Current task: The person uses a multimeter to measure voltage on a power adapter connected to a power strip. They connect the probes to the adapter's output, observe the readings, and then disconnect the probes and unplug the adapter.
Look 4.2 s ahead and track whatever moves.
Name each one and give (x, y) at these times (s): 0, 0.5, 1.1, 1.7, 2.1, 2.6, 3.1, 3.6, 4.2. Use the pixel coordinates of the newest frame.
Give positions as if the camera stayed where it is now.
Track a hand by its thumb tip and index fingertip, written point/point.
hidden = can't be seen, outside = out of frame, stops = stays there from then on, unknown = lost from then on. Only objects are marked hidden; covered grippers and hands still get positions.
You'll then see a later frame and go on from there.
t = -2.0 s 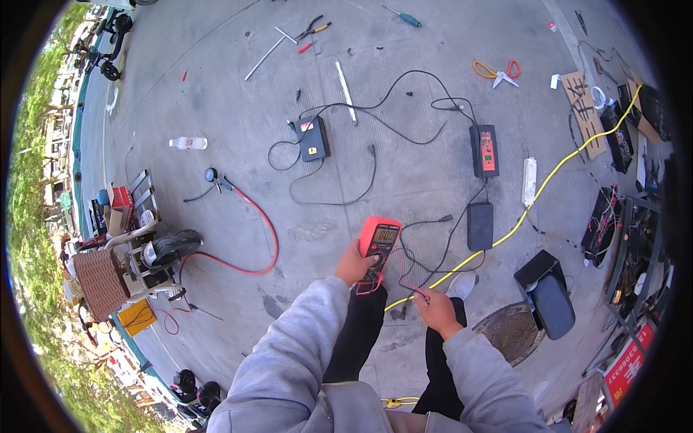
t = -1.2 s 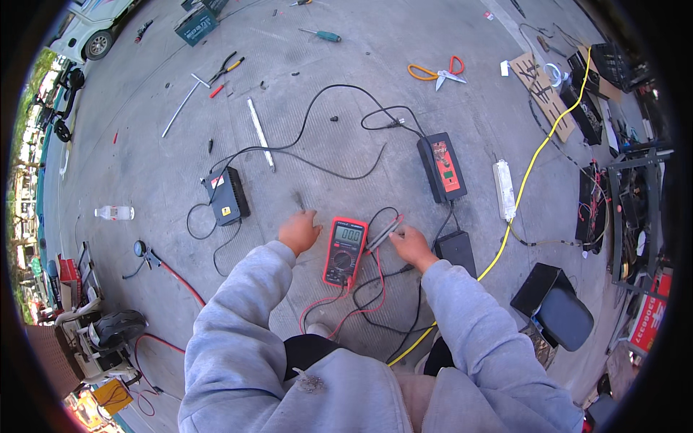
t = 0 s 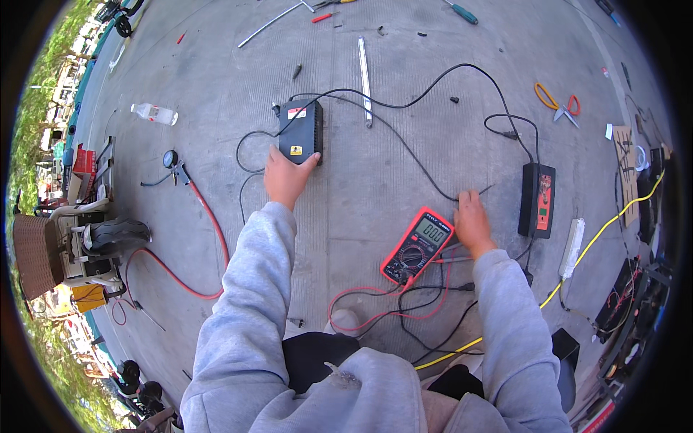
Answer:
black power adapter with white and yellow labels: (300, 132) (313, 181) (322, 233) (323, 228) (306, 230) (305, 241) stops
adapter's thin black output cable: (446, 196) (467, 198) (436, 202) (433, 215) (421, 220) (402, 223) (401, 261) (482, 287) (494, 286)
left hand: (314, 158)/(273, 147) (318, 215)/(282, 182) (282, 265)/(273, 246) (325, 257)/(294, 224) (304, 261)/(283, 222) (386, 292)/(407, 264) (416, 312)/(428, 293) (501, 270)/(496, 273) (501, 287)/(501, 286)
right hand: (459, 209)/(461, 201) (476, 209)/(478, 202) (454, 252)/(456, 247) (446, 269)/(447, 259) (438, 277)/(438, 269) (409, 305)/(403, 292) (424, 318)/(426, 310) (476, 333)/(483, 328) (513, 297)/(510, 299)

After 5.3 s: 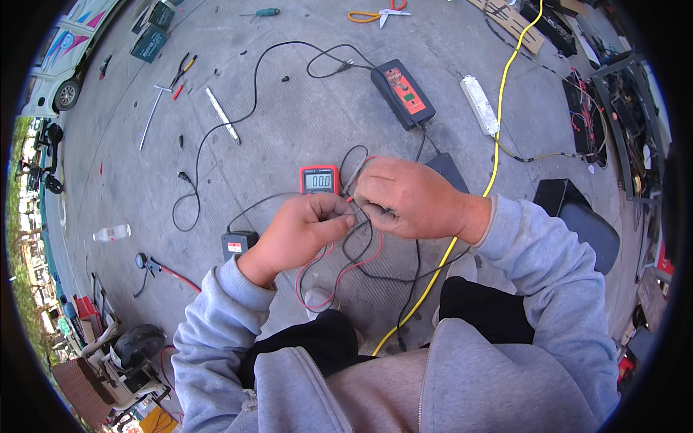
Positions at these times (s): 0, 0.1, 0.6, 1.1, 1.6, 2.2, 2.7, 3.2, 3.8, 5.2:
adapter's thin black output cable: (356, 219) (355, 223) (362, 223) (367, 225) (371, 213) (370, 207) (345, 222) (326, 203) (379, 163) (343, 123)
white power strip: (480, 105) (480, 105) (480, 105) (480, 105) (480, 105) (480, 105) (480, 105) (477, 106) (468, 106) (459, 109)
left hand: (350, 220)/(354, 219) (350, 219)/(352, 221) (355, 223)/(360, 225) (354, 223)/(356, 227) (359, 214)/(354, 216) (357, 206)/(353, 211) (346, 212)/(344, 216) (321, 162)/(325, 170) (386, 158)/(381, 155) (284, 348)/(270, 353)
right hand: (370, 209)/(367, 199) (378, 188)/(377, 178) (371, 213)/(366, 208) (370, 190)/(373, 181) (370, 216)/(375, 209) (387, 186)/(390, 178) (368, 206)/(371, 200) (482, 143)/(496, 131) (482, 113)/(482, 125) (402, 176)/(395, 170)

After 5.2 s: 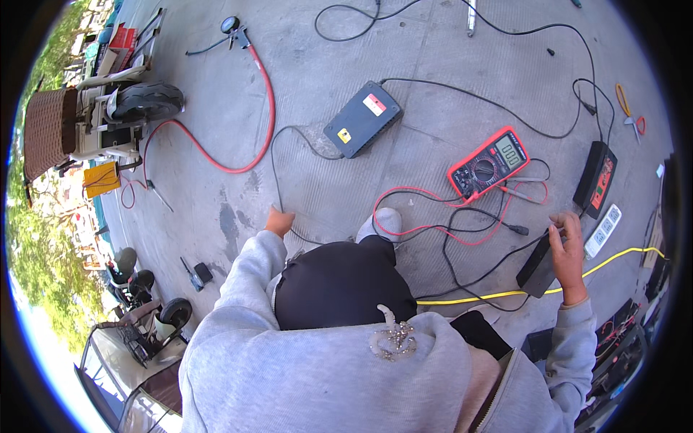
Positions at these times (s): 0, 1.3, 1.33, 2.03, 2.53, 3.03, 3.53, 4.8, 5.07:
pair of multimeter test probes: (521, 187) (521, 187) (521, 187) (521, 187) (521, 187) (521, 187) (521, 187) (512, 186) (503, 190)
adapter's thin black output cable: (545, 134) (545, 134) (545, 134) (496, 62) (531, 64) (483, 104) (475, 93) (449, 147) (450, 142)
adapter's black mains cord with plug: (281, 212) (616, 269) (611, 271) (601, 262) (591, 256) (592, 257) (590, 254) (606, 263) (606, 263)
left hand: (288, 214)/(269, 205) (512, 184)/(487, 199) (525, 167)/(506, 177) (502, 74)/(489, 63) (529, 71)/(528, 73) (476, 99)/(483, 99) (467, 78)/(470, 79) (459, 140)/(459, 141) (458, 149)/(461, 149)
right hand: (553, 230)/(554, 221) (593, 253)/(583, 253) (591, 261)/(582, 261) (586, 252)/(593, 259) (580, 242)/(577, 246) (583, 253)/(583, 258) (589, 254)/(588, 252) (515, 193)/(518, 183) (515, 195)/(515, 188)

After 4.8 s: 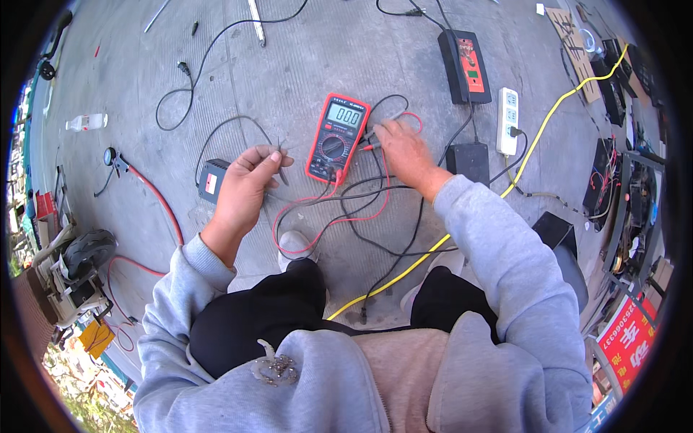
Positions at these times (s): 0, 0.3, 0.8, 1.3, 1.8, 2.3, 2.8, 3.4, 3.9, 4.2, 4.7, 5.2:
pair of multimeter test probes: (374, 140) (379, 148) (394, 124) (439, 97) (422, 101) (384, 121) (389, 131) (387, 142) (363, 168) (352, 192) stops
adapter's thin black output cable: (276, 157) (277, 151) (267, 156) (267, 156) (272, 152) (275, 153) (273, 156) (275, 151) (284, 165) (291, 175) (296, 178) hidden
left hand: (267, 149)/(275, 147) (277, 154)/(285, 152) (268, 151)/(275, 153) (257, 150)/(257, 158) (270, 148)/(274, 154) (264, 147)/(272, 150) (276, 150)/(277, 153) (267, 148)/(274, 144) (288, 161)/(288, 158) (297, 171)/(293, 171) (300, 176)/(296, 176) unknown
right hand: (380, 144)/(379, 133) (394, 143)/(390, 137) (402, 138)/(392, 117) (457, 92)/(415, 65) (413, 96)/(405, 91) (411, 96)/(374, 110) (409, 110)/(373, 117) (397, 129)/(364, 132) (354, 172)/(338, 159) (340, 203)/(327, 179) stops

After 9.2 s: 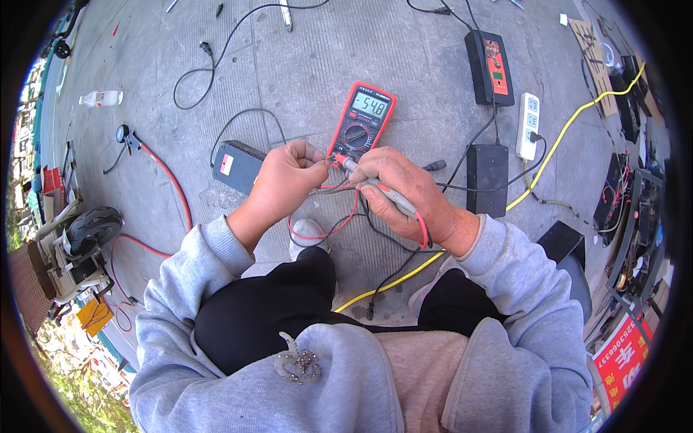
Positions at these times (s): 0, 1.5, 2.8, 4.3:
pair of multimeter test probes: (380, 186) (402, 172) (405, 168) (392, 188)
left hand: (327, 164)/(321, 165) (317, 149)/(315, 152) (328, 156)/(322, 161) (334, 167)/(328, 172)
right hand: (368, 194)/(357, 178) (377, 180)/(379, 165) (388, 167)/(380, 157) (368, 188)/(365, 177)

